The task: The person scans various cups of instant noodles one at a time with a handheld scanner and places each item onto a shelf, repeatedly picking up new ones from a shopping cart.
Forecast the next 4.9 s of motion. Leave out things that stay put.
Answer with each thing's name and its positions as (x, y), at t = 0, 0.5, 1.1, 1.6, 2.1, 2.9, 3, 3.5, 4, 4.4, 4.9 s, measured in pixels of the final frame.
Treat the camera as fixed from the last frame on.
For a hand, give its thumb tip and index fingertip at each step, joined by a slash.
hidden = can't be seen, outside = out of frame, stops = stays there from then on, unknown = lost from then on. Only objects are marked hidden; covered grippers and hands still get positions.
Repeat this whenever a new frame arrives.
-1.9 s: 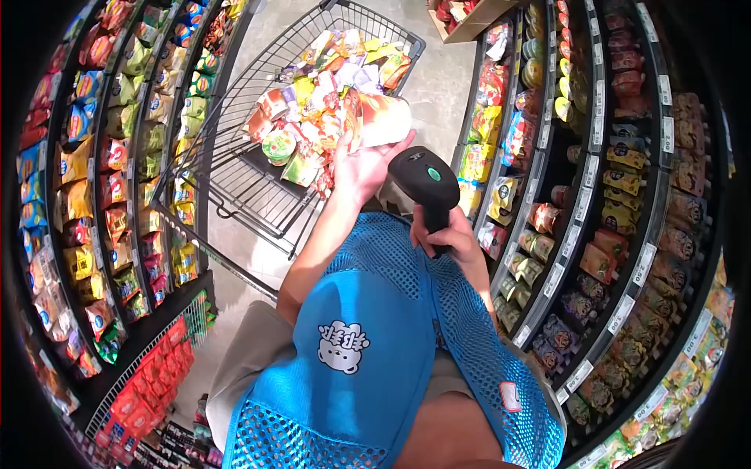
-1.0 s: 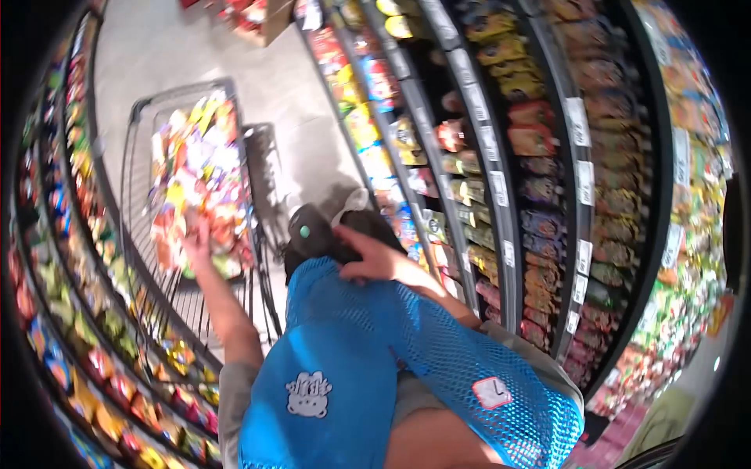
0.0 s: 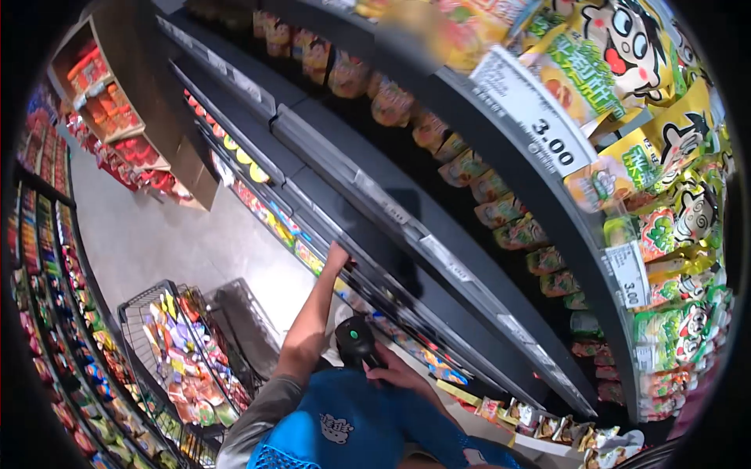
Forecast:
black handheld barcode scanner: (357, 341) (305, 338) (215, 422) (207, 442) (232, 461) (369, 460) (383, 449) (419, 453) outside outside outside
red and white noodle cup: hidden (235, 307) (207, 416) (190, 429) (183, 426) (329, 426) (341, 421) (363, 415) outside outside outside
left hand: (350, 241)/(354, 239) (228, 318)/(235, 309) (204, 435)/(197, 412) (170, 435)/(165, 417) (187, 442)/(184, 427) (320, 449)/(338, 412) (336, 447)/(356, 404) (361, 426)/(383, 404) outside/(409, 460) outside outside
right hand: (367, 373)/(362, 353) (334, 366)/(314, 351) (250, 437)/(229, 429) (239, 460)/(215, 449) outside/(244, 468) outside/(368, 461) outside/(381, 452) outside/(420, 457) outside outside outside

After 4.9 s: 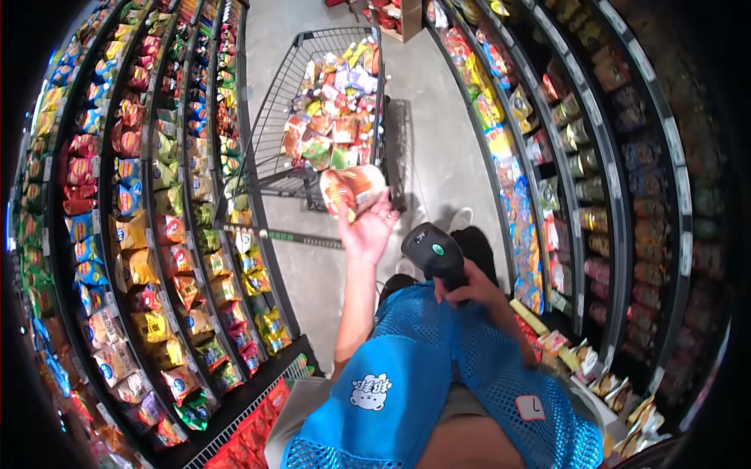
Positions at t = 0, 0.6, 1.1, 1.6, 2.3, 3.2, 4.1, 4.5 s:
black handheld barcode scanner: (435, 253) (477, 106) (476, 79) (543, 101) (531, 78) (379, 6) (372, 13) (385, 32)
red and white noodle cup: (354, 189) (346, 99) hidden hidden hidden hidden hidden hidden
red and white noodle cup: (554, 86) (554, 86) (554, 86) (554, 84) (501, 51) (365, 31) (360, 40) (354, 61)
left hand: (338, 203)/(378, 188) (343, 93)/(354, 105) (413, 42)/(412, 38) (553, 84)/(543, 80) (497, 63)/(493, 50) (370, 51)/(323, 47) (384, 54)/(331, 43) (381, 81)/(333, 52)
right hand: (448, 299)/(434, 269) (500, 133)/(484, 113) (487, 99)/(483, 80) (543, 117)/(542, 110) (542, 97)/(530, 88) (384, 17)/(382, 30) (391, 38)/(375, 30) (408, 64)/(384, 46)

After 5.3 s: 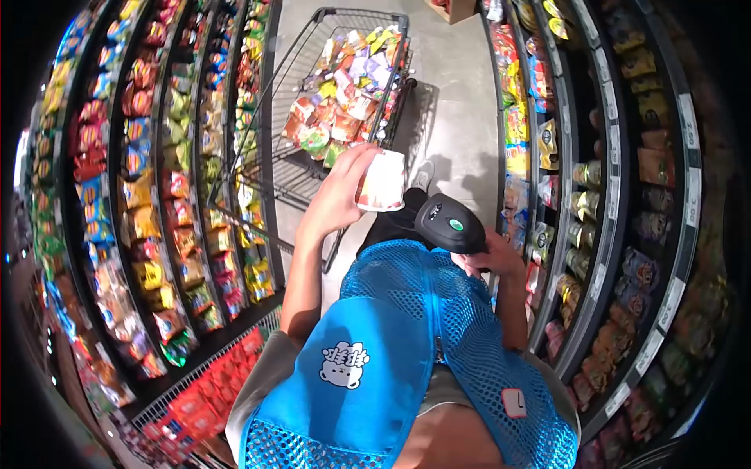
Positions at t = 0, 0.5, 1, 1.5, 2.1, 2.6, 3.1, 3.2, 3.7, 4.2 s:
black handheld barcode scanner: (452, 225) (406, 154) (397, 137) (465, 172) (551, 256) (543, 220) (436, 123) (415, 117) (375, 120) (377, 124)
red and white noodle cup: (380, 181) (349, 122) (325, 100) hidden hidden hidden hidden hidden hidden hidden
green noodle cup: hidden hidden hidden hidden hidden (544, 112) (347, 55) (321, 53) (323, 76) (323, 88)
left hand: (361, 195)/(377, 154) (338, 136)/(351, 97) (319, 94)/(333, 100) (474, 102)/(481, 99) (598, 183)/(598, 174) (527, 137)/(522, 108) (329, 79)/(373, 63) (305, 80)/(359, 59) (314, 86)/(353, 72) (305, 98)/(349, 90)
right hand: (464, 264)/(448, 237) (417, 189)/(409, 157) (393, 158)/(416, 145) (453, 198)/(465, 196) (544, 271)/(544, 265) (535, 242)/(538, 225) (437, 155)/(434, 135) (417, 149)/(415, 125) (379, 146)/(379, 131) (377, 149)/(378, 126)

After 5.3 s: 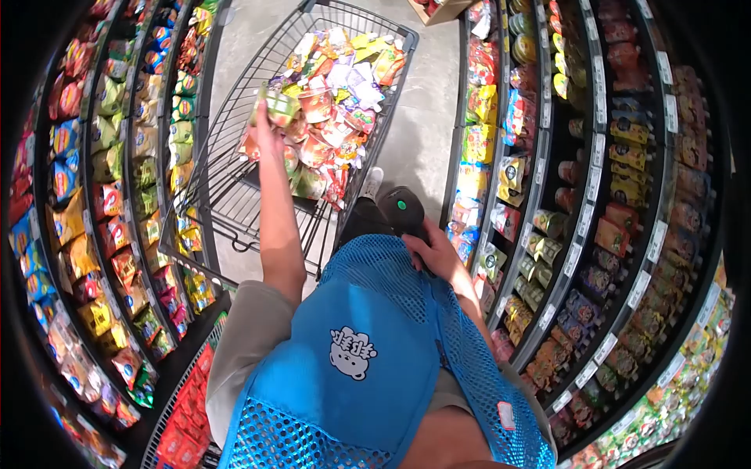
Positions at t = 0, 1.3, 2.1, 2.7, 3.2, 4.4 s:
black handheld barcode scanner: (402, 211) (504, 307) (509, 278) (484, 219) (459, 204) (440, 224)
green noodle cup: (278, 108) hidden hidden (289, 92) stops
green noodle cup: hidden hidden (490, 220) (446, 154) (434, 143) hidden
left hand: (260, 104)/(259, 108) (550, 262)/(557, 251) (489, 205)/(491, 200) (430, 130)/(452, 135) (436, 139)/(417, 121) (358, 107)/(350, 99)
right hand: (404, 239)/(401, 223) (498, 321)/(497, 314) (502, 296)/(501, 289) (475, 245)/(473, 238) (451, 230)/(449, 215) (436, 253)/(442, 239)

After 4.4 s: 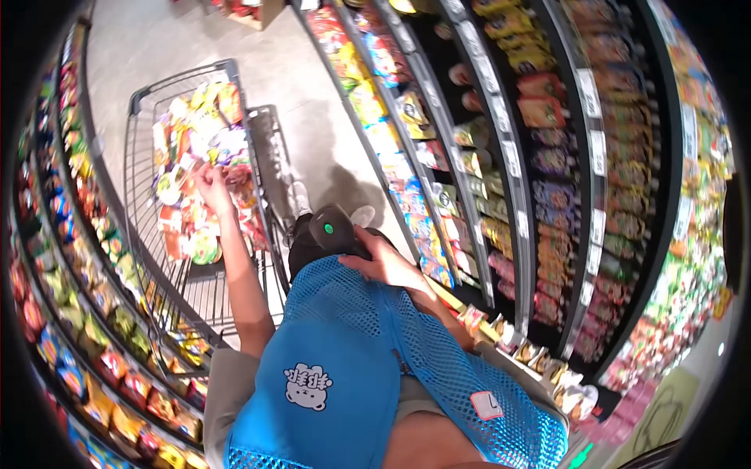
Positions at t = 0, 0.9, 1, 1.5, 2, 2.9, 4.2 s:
black handheld barcode scanner: (333, 231) (495, 279) (500, 279) (502, 267) (424, 245) (369, 344) (302, 415)
green noodle cup: hidden hidden hidden (497, 194) (344, 216) (297, 344) (260, 392)
left hand: (219, 167)/(209, 163) (504, 199)/(503, 186) (494, 192)/(493, 180) (501, 202)/(501, 183) (359, 232)/(301, 203) (264, 366)/(290, 308) (250, 399)/(237, 377)
right hand: (342, 262)/(347, 240) (492, 298)/(487, 284) (495, 297)/(492, 284) (500, 285)/(492, 279) (431, 270)/(426, 260) (387, 361)/(366, 339) (310, 428)/(302, 416)

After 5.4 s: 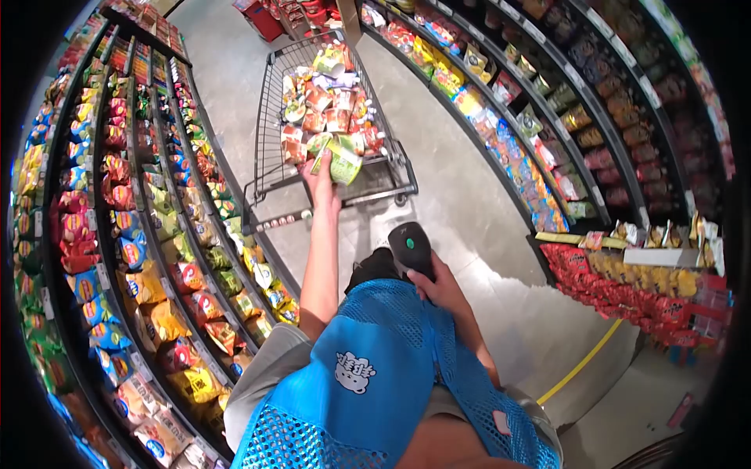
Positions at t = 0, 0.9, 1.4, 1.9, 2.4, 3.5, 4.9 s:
black handheld barcode scanner: (412, 249) (483, 182) (571, 187) (584, 155) (578, 156) (481, 121) (453, 25)
green noodle cup: hidden hidden hidden hidden (531, 134) (425, 111) hidden
left hand: (327, 153)/(319, 154) (481, 114)/(479, 102) (553, 112)/(549, 91) (574, 95)/(573, 86) (530, 125)/(523, 131) (419, 111)/(415, 105) (396, 30)/(397, 30)
right hand: (410, 274)/(411, 258) (480, 198)/(479, 196) (568, 197)/(565, 196) (583, 161)/(582, 164) (581, 170)/(575, 161) (492, 132)/(482, 135) (457, 26)/(460, 33)

